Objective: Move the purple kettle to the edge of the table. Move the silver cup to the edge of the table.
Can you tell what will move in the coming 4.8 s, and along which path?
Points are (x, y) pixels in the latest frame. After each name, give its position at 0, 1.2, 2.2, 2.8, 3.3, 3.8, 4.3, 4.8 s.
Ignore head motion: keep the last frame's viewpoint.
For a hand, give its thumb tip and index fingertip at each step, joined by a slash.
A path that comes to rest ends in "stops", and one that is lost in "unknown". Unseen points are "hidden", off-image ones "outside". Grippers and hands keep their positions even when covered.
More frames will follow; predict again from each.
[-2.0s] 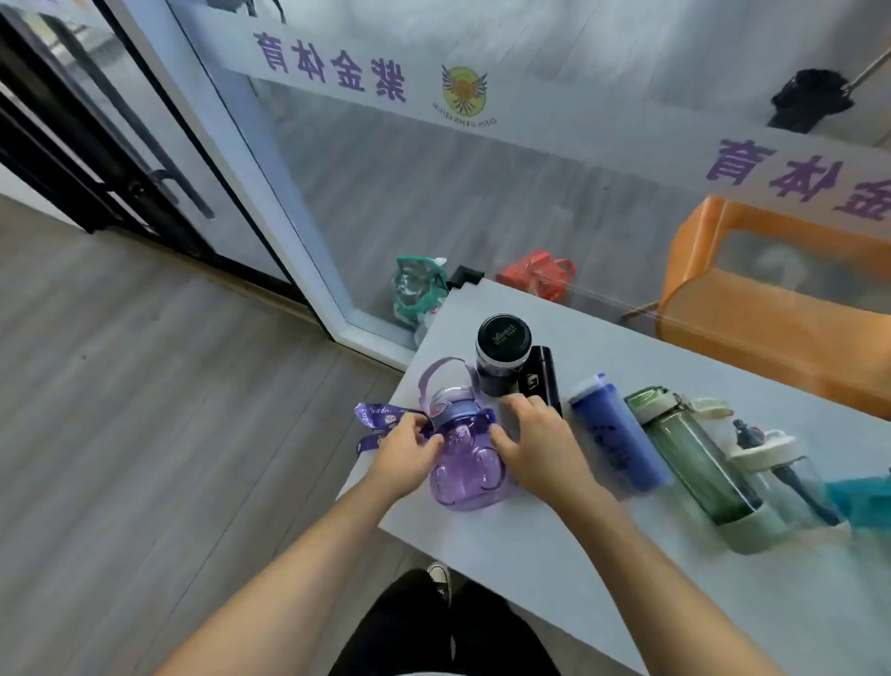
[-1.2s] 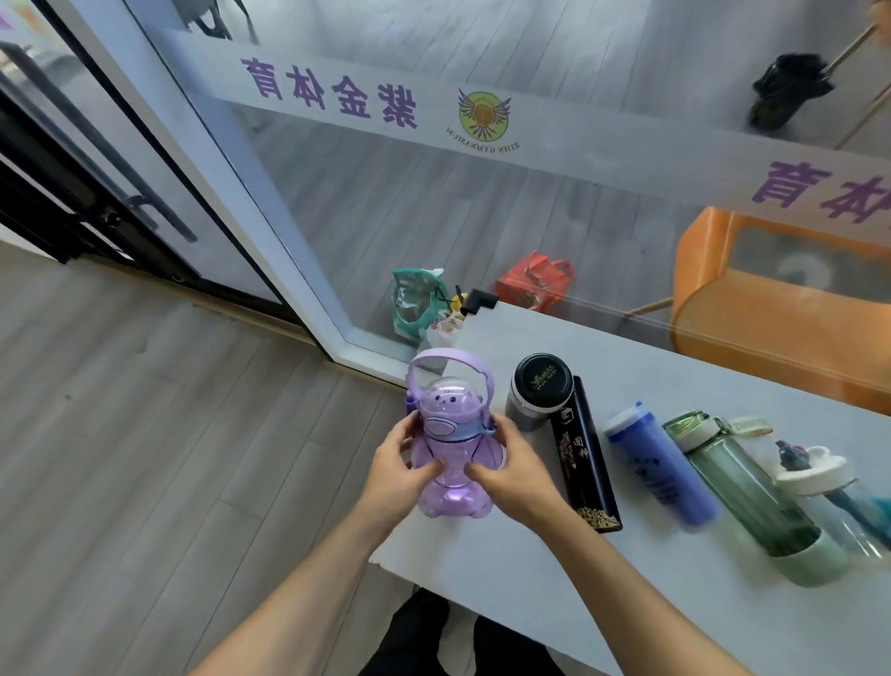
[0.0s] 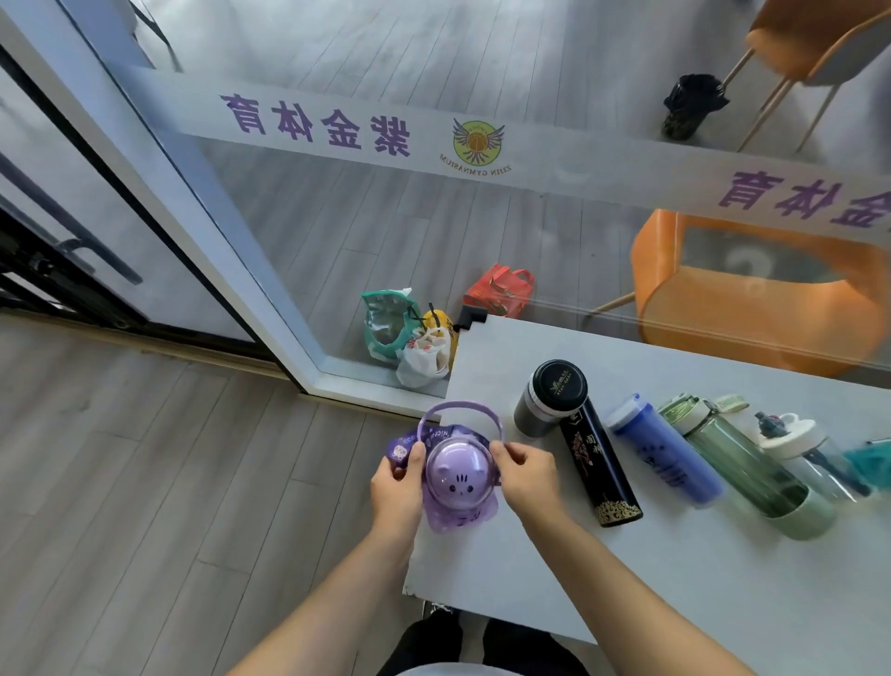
purple kettle with handle: (459, 478) (504, 321) stops
silver-banded cup with black lid: (550, 397) (550, 397) (550, 397) (554, 392) (550, 378) (626, 314) (613, 327) (615, 331)
tall black cup with gold pattern: (599, 460) (599, 460) (599, 460) (599, 460) (599, 460) (599, 460) (599, 460) (579, 449)
left hand: (421, 447)/(422, 459) (488, 286)/(488, 295) (480, 294)/(471, 310) (566, 430)/(558, 357) (586, 401)/(563, 340) (620, 314)/(627, 291) (590, 337)/(598, 305) (572, 443)/(530, 391)
right hand: (493, 439)/(493, 470) (517, 299)/(538, 285) (553, 295)/(576, 296) (599, 405)/(582, 381) (565, 409)/(572, 354) (633, 337)/(654, 295) (619, 344)/(636, 306) (611, 347)/(638, 312)

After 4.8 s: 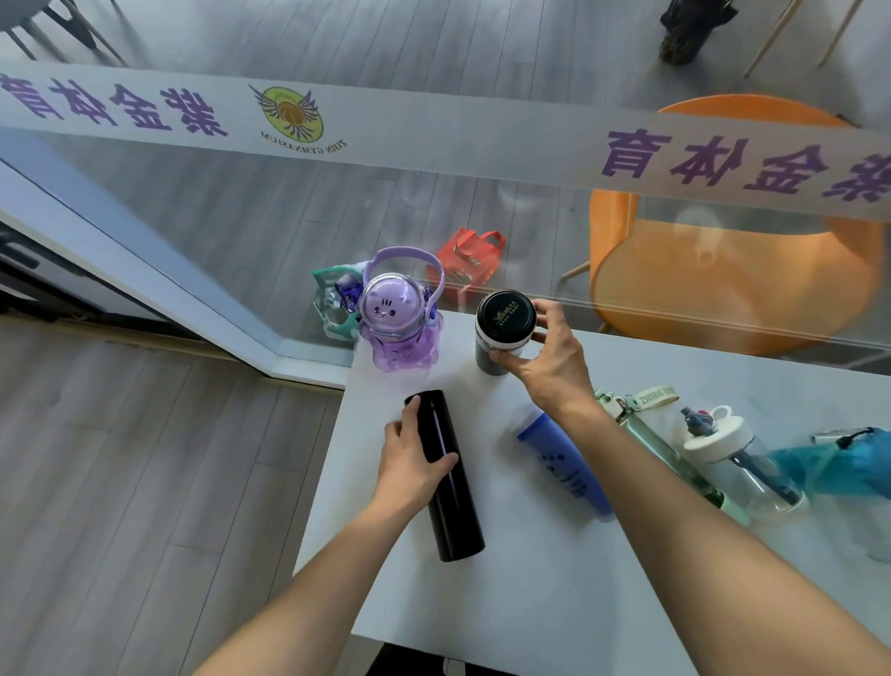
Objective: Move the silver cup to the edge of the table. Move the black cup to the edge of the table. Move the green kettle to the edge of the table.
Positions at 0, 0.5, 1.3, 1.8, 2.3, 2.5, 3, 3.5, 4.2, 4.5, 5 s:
tall black cup with gold pattern: (445, 474) (445, 472) (511, 454) (621, 331) (620, 340) (615, 337) (606, 339) stops
green kettle: (671, 454) (671, 454) (671, 454) (671, 454) (671, 454) (671, 454) (671, 454) (741, 504) (741, 491) (688, 464) (723, 504)
left hand: (455, 459)/(417, 400) (457, 458)/(417, 421) (518, 476)/(507, 417) (552, 367)/(596, 313) (570, 379)/(600, 322) (568, 376)/(597, 316) (576, 417)/(597, 384) (678, 490)/(696, 454) (677, 514)/(672, 466) (640, 511)/(629, 466) (653, 499)/(625, 461)
right hand: (487, 355)/(523, 310) (518, 387)/(555, 349) (521, 478)/(548, 428) (626, 362)/(651, 311) (627, 366)/(643, 319) (621, 357)/(641, 315) (661, 417)/(686, 373) (779, 527)/(790, 502) (705, 503)/(699, 469) (641, 481)/(656, 440) (665, 508)/(684, 458)

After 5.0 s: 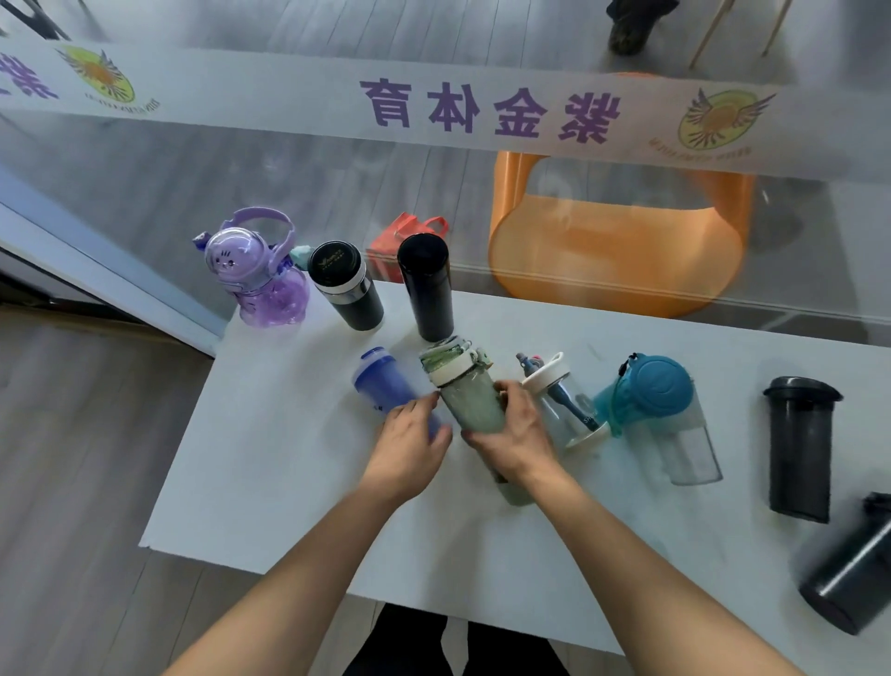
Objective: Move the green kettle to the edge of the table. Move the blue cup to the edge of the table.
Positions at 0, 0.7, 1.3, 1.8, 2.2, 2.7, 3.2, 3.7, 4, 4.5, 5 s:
green kettle: (476, 414) (499, 370) (513, 349) (518, 338) (528, 294) stops
teal-blue cup with round lid: (646, 392) (646, 392) (646, 392) (646, 392) (646, 392) (646, 392) (646, 392) (646, 392) (642, 391) (625, 356) (622, 320)
clear kettle with white lid and straw: (562, 403) (563, 381) (569, 460) (577, 481) stops
left hand: (449, 423)/(438, 394) (519, 389)/(488, 341) (533, 371)/(502, 328) (532, 375)/(512, 331) (530, 332)/(519, 290) (488, 340)/(501, 291) (482, 342)/(500, 286) (506, 377)/(523, 354) (551, 410)/(573, 394) (580, 439)/(598, 423) (570, 436)/(588, 420)
right hand: (463, 432)/(492, 391) (534, 401)/(552, 352) (547, 470)/(591, 429) (504, 380)/(532, 340) (514, 332)/(545, 290) (516, 334)/(550, 301) (515, 332)/(546, 303) (578, 369)/(599, 336) (631, 408)/(685, 352) (633, 369)/(654, 319) (624, 328)/(648, 282)

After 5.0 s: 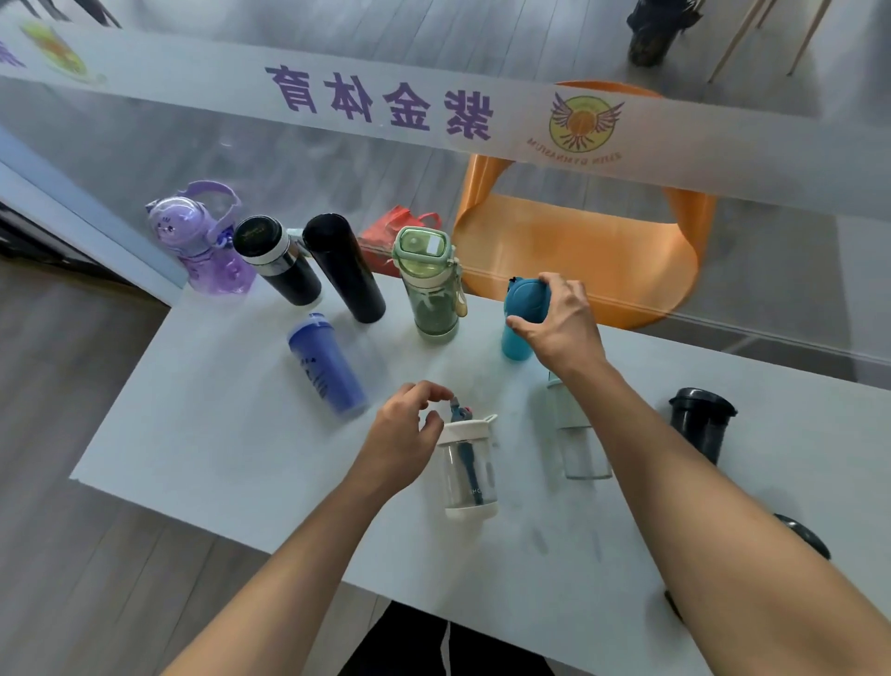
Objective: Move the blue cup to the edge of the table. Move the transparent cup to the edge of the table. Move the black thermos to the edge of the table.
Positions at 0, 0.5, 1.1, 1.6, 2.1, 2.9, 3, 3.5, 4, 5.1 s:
transparent cup with beige lid: (578, 429) (578, 429) (578, 429) (568, 420) (613, 354) (612, 338) stops
black thermos: (697, 425) (697, 425) (697, 425) (697, 425) (697, 425) (697, 425) (697, 425) (689, 458) (678, 457) (725, 362)
left hand: (434, 413)/(453, 400) (443, 401)/(461, 388) (468, 396)/(488, 386) (550, 418)/(550, 411) (575, 385)/(585, 349) (580, 373)/(590, 331) (581, 374)/(591, 333) (591, 406)/(599, 394) (686, 459)/(682, 440) (712, 411)/(711, 358)
right hand: (509, 320)/(541, 279) (508, 315)/(545, 279) (502, 304)/(550, 281) (579, 403)/(575, 422) (643, 371)/(631, 349) (633, 354)/(621, 337) (634, 355)/(624, 339) (711, 416)/(716, 401) (707, 451)/(700, 451) (736, 396)/(752, 365)

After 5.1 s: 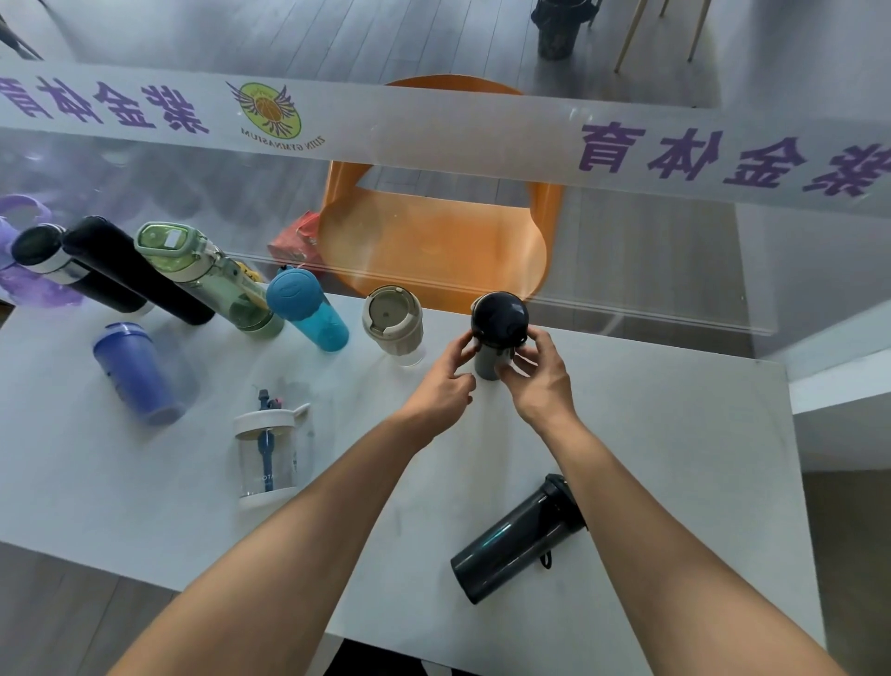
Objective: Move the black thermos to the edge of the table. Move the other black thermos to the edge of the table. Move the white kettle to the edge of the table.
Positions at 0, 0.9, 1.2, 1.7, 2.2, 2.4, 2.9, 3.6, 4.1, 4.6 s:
black thermos with strap: (518, 538) (518, 538) (518, 538) (518, 538) (540, 533) (578, 461) (603, 363) (598, 358) stops
left hand: (466, 379)/(472, 329) (397, 347)/(400, 287) (400, 347)/(401, 284) (460, 443)/(470, 418) (536, 496)/(550, 474) (552, 443)/(573, 414) (551, 387)/(582, 344) (544, 393)/(567, 358) (342, 446)/(348, 427) (233, 451)/(227, 416)
right hand: (498, 363)/(515, 333) (477, 357)/(504, 332) (473, 352)/(501, 329) (582, 460)/(600, 449) (599, 472)/(581, 484) (618, 419)/(615, 419) (620, 358)/(637, 336) (638, 356)/(664, 333) (400, 424)/(404, 393) (258, 429)/(288, 406)

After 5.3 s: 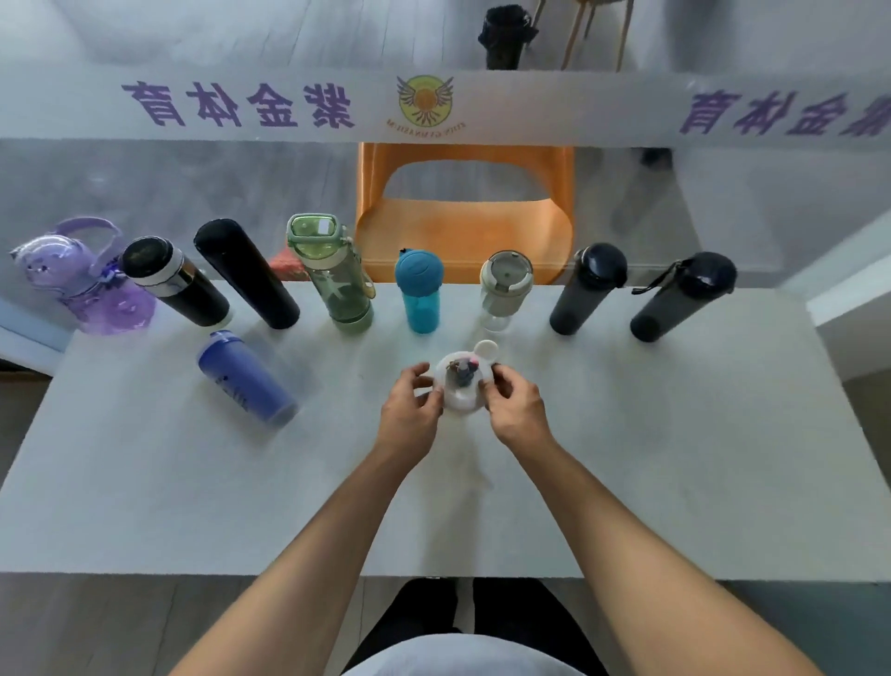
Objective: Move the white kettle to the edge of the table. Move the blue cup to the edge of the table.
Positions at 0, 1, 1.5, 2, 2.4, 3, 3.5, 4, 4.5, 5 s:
clear kettle with white lid and straw: (462, 379) (746, 340) (746, 315) stops
periwinkle-blue printed cup: (246, 379) (246, 379) (246, 379) (246, 379) (246, 379) (246, 379) (246, 379) (258, 379) (298, 361) (530, 399)
left hand: (440, 389)/(436, 371) (769, 357)/(769, 335) (777, 331)/(775, 304) (773, 345)/(769, 322) (647, 382)/(643, 353) (323, 464)/(324, 436) (244, 391)/(226, 372) (223, 372)/(213, 357) (249, 368)/(261, 353) (518, 394)/(509, 381)
right hand: (484, 376)/(484, 370) (801, 343)/(793, 337) (811, 303)/(799, 300) (821, 328)/(824, 311) (688, 365)/(685, 342) (364, 423)/(359, 398) (265, 369)/(269, 351) (246, 377)/(262, 342) (291, 380)/(312, 340) (548, 415)/(557, 385)

